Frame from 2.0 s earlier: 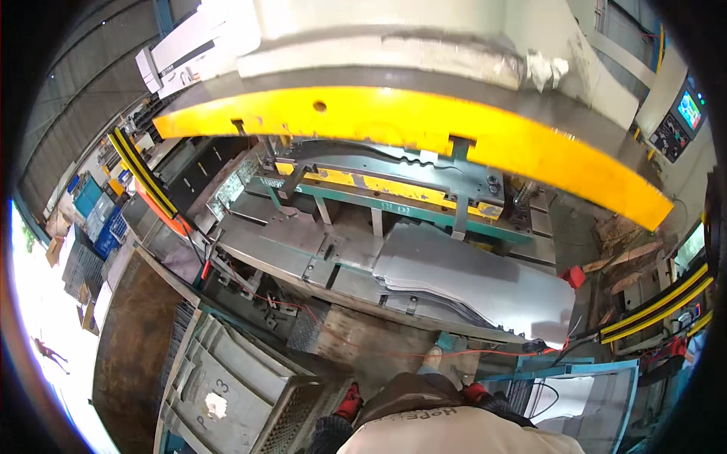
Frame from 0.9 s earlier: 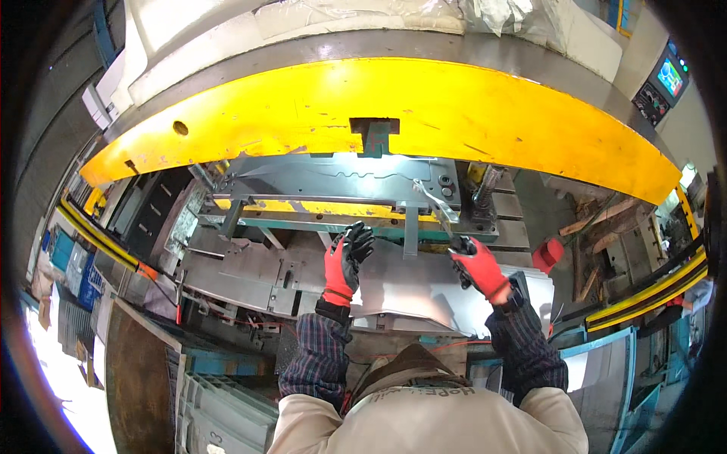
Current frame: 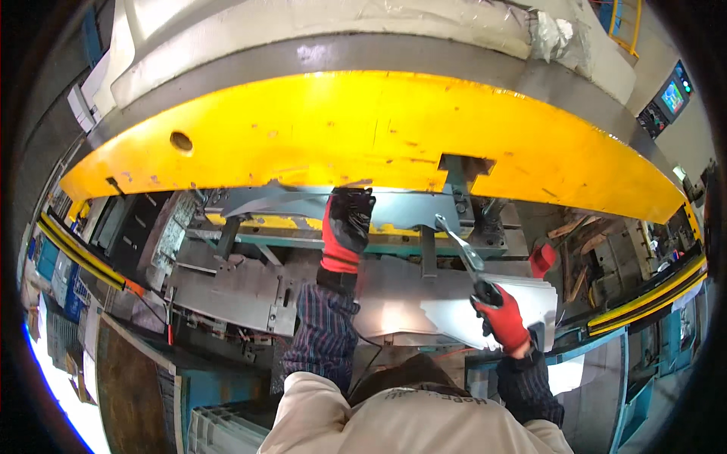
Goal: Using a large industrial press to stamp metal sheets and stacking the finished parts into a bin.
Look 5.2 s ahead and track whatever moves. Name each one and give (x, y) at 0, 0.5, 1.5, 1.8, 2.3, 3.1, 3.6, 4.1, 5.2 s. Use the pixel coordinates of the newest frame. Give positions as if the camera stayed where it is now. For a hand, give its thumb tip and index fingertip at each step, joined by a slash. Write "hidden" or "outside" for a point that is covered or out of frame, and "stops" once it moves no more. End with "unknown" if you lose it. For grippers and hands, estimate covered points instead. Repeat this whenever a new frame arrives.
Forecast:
locking pliers with a long black handle: (463, 250) (502, 335) (461, 377) (431, 349) (427, 339) (433, 344) stops
stamped metal part with a wavy edge: (335, 208) (364, 265) (325, 359) (325, 359) (325, 359) (325, 359) hidden hidden hidden
thin metal scrap skeleton: (356, 203) (356, 203) (356, 203) (356, 203) (356, 203) (356, 203) (356, 203) (356, 203) (393, 245)
left hand: (334, 197)/(348, 182) (369, 300)/(377, 281) (369, 268)/(366, 261) (380, 264)/(384, 258) (384, 374)/(390, 365) outside/(365, 450) outside/(367, 450) (381, 440)/(382, 431) (404, 403)/(406, 394)
right hand: (477, 306)/(481, 293) (511, 382)/(518, 358) (482, 398)/(478, 388) (448, 369)/(448, 360) (444, 358)/(451, 343) (423, 417)/(421, 414) (475, 299)/(464, 297) (470, 232)/(467, 224) (509, 245)/(509, 236)

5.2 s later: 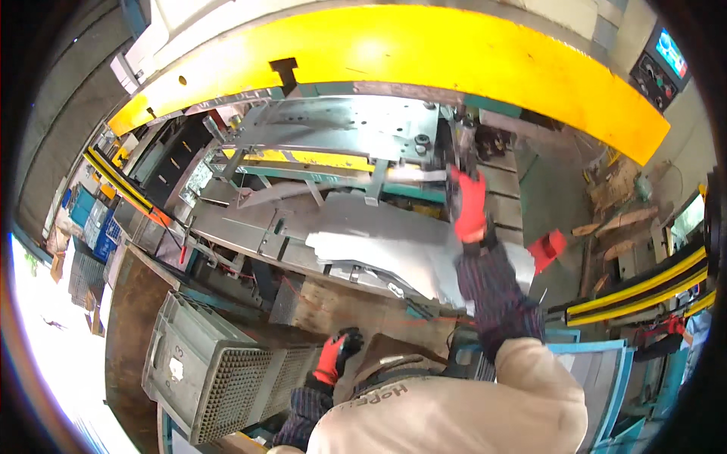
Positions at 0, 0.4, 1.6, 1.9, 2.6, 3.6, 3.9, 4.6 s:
thin metal scrap skeleton: (352, 176) (349, 216) (265, 353) (239, 352) (258, 319) (272, 277) (253, 264) (253, 244)
left hand: (348, 336)/(355, 330) (303, 260)/(314, 243) (148, 425)/(149, 415) outside outside outside (173, 437)/(167, 427) (142, 361)/(148, 361)
right hand: (447, 177)/(449, 169) (380, 277)/(376, 264) (366, 316)/(348, 322) (343, 345)/(332, 348) (414, 235)/(398, 236) (406, 219)/(392, 232) (424, 191)/(412, 195) (430, 191)/(419, 195)

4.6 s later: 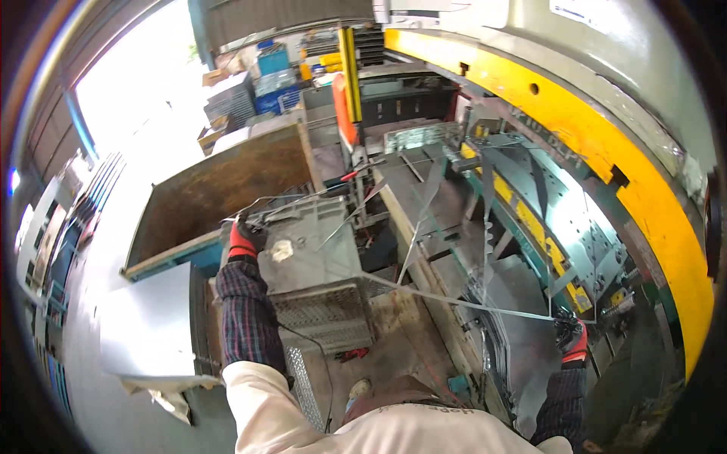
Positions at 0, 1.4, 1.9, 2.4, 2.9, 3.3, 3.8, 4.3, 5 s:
thin metal scrap skeleton: (420, 227) (252, 254) (217, 175) (250, 214) stops
right hand: (574, 316)/(565, 312) (476, 259)/(464, 253) (295, 144)/(286, 150) (417, 341)/(406, 340) (405, 363)/(400, 363) (384, 352)/(380, 352) (356, 358)/(357, 360) (360, 377)/(363, 384) (357, 375)/(357, 380)

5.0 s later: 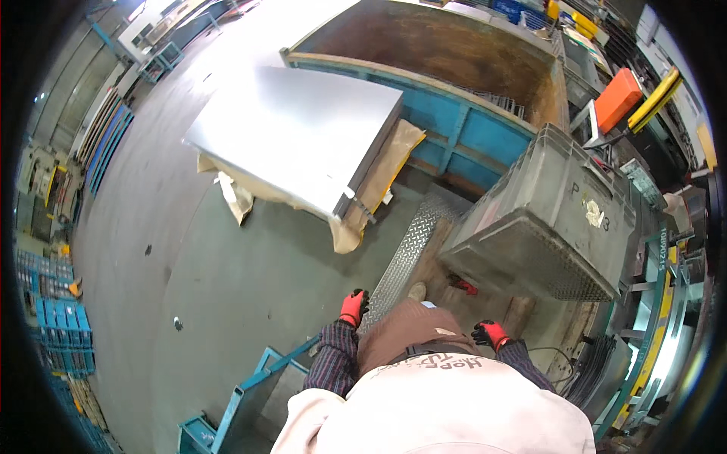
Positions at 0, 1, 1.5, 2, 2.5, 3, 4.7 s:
left hand: (360, 291)/(364, 291) (308, 240)/(301, 241) (342, 195)/(332, 182) (446, 171)/(446, 159) (456, 114)/(459, 95) (432, 116)/(436, 104) (560, 139)/(563, 140)
right hand: (480, 324)/(475, 327) (456, 302)/(452, 305) (450, 293)/(447, 294) (434, 290)/(429, 289) (393, 282)/(391, 281) (412, 226)/(414, 231) (530, 232)/(530, 238)

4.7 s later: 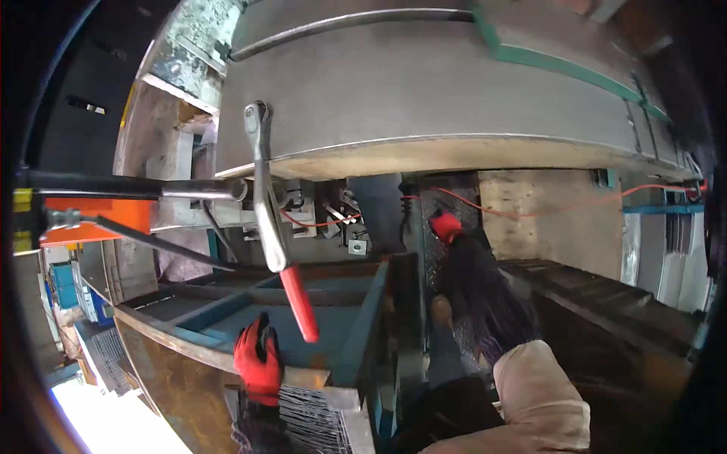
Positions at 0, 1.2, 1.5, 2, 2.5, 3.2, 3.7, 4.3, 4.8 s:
stamped metal part with a wavy edge: (381, 204) (378, 240) (388, 239) (431, 307) (474, 388) (460, 417) (498, 382) (520, 415) (536, 439)
left hand: (270, 337)/(261, 321) (273, 342)/(262, 325) (272, 342)/(259, 329) (310, 398)/(272, 388) outside outside outside outside unknown
right hand: (426, 224)/(431, 217) (394, 238)/(396, 232) (394, 264)/(401, 259) (446, 328)/(460, 320) (490, 391)/(507, 379) (496, 426)/(509, 411) (534, 394)/(536, 380) (535, 433)/(540, 424) (532, 449)/(534, 445)

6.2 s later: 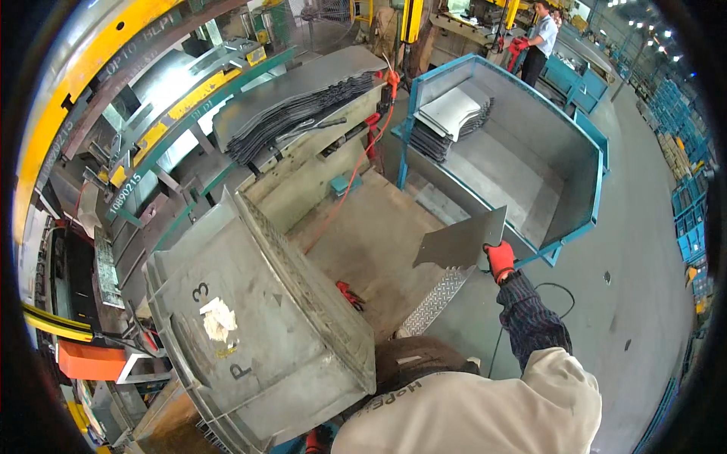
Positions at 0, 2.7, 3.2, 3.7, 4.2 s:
stamped metal part with a wavy edge: (460, 241) (454, 98) stops
right hand: (484, 243)/(490, 242) (500, 149)/(498, 154) (467, 131)/(466, 138) (466, 145)/(467, 144) (416, 95)/(410, 99)

